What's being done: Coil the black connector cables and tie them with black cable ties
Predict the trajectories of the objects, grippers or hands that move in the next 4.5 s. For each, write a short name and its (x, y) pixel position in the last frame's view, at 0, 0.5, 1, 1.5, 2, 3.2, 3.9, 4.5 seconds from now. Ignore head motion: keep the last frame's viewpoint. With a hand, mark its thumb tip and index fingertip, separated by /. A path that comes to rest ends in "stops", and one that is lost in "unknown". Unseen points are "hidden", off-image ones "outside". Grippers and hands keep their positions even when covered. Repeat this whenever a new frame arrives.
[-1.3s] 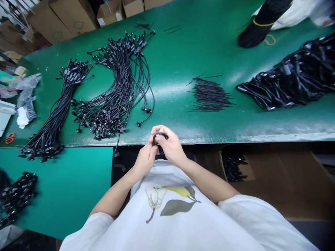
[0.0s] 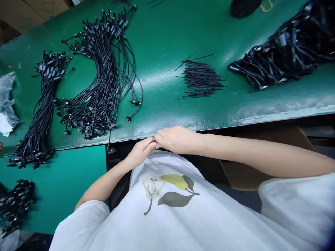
black connector cable: (155, 142) (161, 142) (157, 125) (168, 122) (170, 115) (153, 130) (144, 124) (133, 129)
black cable tie: hidden hidden hidden (214, 81) (184, 100) hidden hidden (136, 132)
left hand: (157, 141)/(156, 150) (160, 143)/(162, 145) (157, 129)/(158, 137) (166, 125)/(167, 127) (166, 119)/(168, 114) (153, 131)/(160, 131) (144, 128)/(149, 120) (129, 123)/(144, 130)
right hand: (157, 144)/(160, 144) (164, 143)/(166, 143) (210, 90)/(200, 92) (221, 82)/(216, 83) (186, 103)/(184, 106) (155, 133)/(158, 134) (145, 122)/(149, 125) (136, 128)/(142, 133)

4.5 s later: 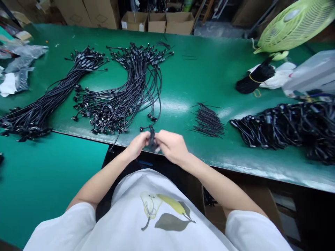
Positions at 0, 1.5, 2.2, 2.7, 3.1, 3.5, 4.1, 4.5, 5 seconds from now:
black connector cable: (151, 138) (169, 135) (167, 147) (154, 137) (152, 135) (154, 133) (157, 128) (173, 124) (191, 129)
black cable tie: (153, 142) hidden (168, 146) (155, 138) (152, 136) (154, 134) (157, 130) hidden hidden
left hand: (151, 131)/(160, 142) (167, 141)/(165, 147) (170, 143)/(171, 150) (149, 123)/(155, 135) (145, 115)/(152, 117) (152, 114)/(160, 116) (145, 111)/(157, 115) (167, 116)/(177, 118) (197, 127)/(198, 121)
right hand: (156, 138)/(158, 144) (163, 135)/(167, 127) (174, 127)/(169, 125) (160, 143)/(159, 138) (151, 149)/(153, 141) (154, 146)/(157, 145) (160, 140)/(162, 138) (176, 139)/(178, 124) (185, 133)/(186, 124)

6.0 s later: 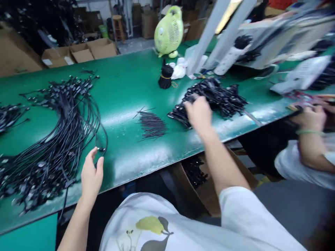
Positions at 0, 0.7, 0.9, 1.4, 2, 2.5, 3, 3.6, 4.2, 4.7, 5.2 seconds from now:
black connector cable: (100, 124) (105, 139) (107, 122) (67, 131) (36, 135) (87, 194) (101, 184) (108, 181) (118, 192) (128, 200) (131, 190)
left hand: (105, 157)/(100, 147) (104, 180)/(108, 181) (55, 210)/(64, 211) outside/(14, 244) outside (26, 238)/(48, 233) (81, 209)/(95, 203) (96, 192)/(106, 198) (110, 195)/(118, 205) (124, 201)/(123, 206) (131, 189)/(130, 200)
right hand: (182, 105)/(187, 104) (109, 151)/(101, 149) (104, 119)/(103, 121) (69, 121)/(72, 124) (98, 121)/(102, 122) (113, 160)/(113, 154) (85, 213)/(97, 210) (98, 174)/(98, 178) (107, 158)/(101, 174) (128, 205)/(132, 200) (143, 172)/(142, 170)

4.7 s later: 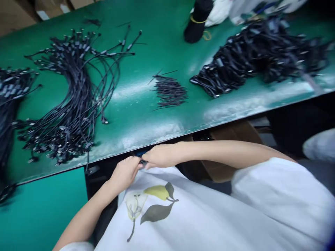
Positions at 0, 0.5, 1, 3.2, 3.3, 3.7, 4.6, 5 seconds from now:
black connector cable: (143, 162) (149, 152) (146, 136) (129, 138) (120, 133) (119, 136) (127, 140) (137, 143)
black cable tie: hidden hidden (184, 95) hidden (122, 137) (123, 140) (127, 145) (136, 139)
left hand: (140, 162)/(139, 166) (147, 153)/(146, 162) (145, 138)/(148, 140) unknown
right hand: (144, 166)/(147, 162) (160, 139)/(158, 138) (188, 95)/(185, 96) (131, 142)/(135, 143) (124, 140)/(129, 142) (122, 141)/(130, 145) (126, 144)/(136, 151) (131, 123)/(131, 129)

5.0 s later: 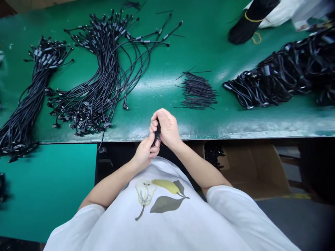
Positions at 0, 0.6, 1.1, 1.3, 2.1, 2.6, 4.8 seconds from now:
black connector cable: (157, 132) (169, 120) outside hidden hidden hidden hidden
black connector cable: (138, 77) (138, 77) (140, 76) (134, 81) (127, 84) (127, 83) (134, 87)
black cable tie: (155, 129) (167, 124) hidden hidden hidden hidden hidden
left hand: (154, 131)/(158, 145) (166, 128)/(165, 136) (131, 97)/(131, 95) (119, 94)/(120, 93) (93, 99)/(94, 97) (87, 87)/(91, 89) (25, 85)/(36, 87)
right hand: (159, 111)/(155, 118) (174, 115)/(165, 114) (310, 54)/(325, 41) (298, 55)/(319, 39) (137, 115)/(135, 117) (138, 109)/(135, 110) unknown

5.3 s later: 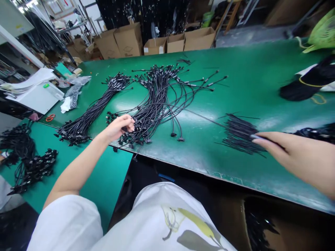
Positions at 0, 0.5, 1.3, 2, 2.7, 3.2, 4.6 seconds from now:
black connector cable: (194, 114) (179, 149) (183, 143) (189, 144) (184, 157) (190, 168) (190, 168)
left hand: (132, 119)/(130, 122) (175, 148)/(171, 150) (175, 135)/(177, 132) (185, 148)/(184, 152) (184, 163)/(182, 168) (188, 174)/(190, 178) (196, 169)/(190, 174)

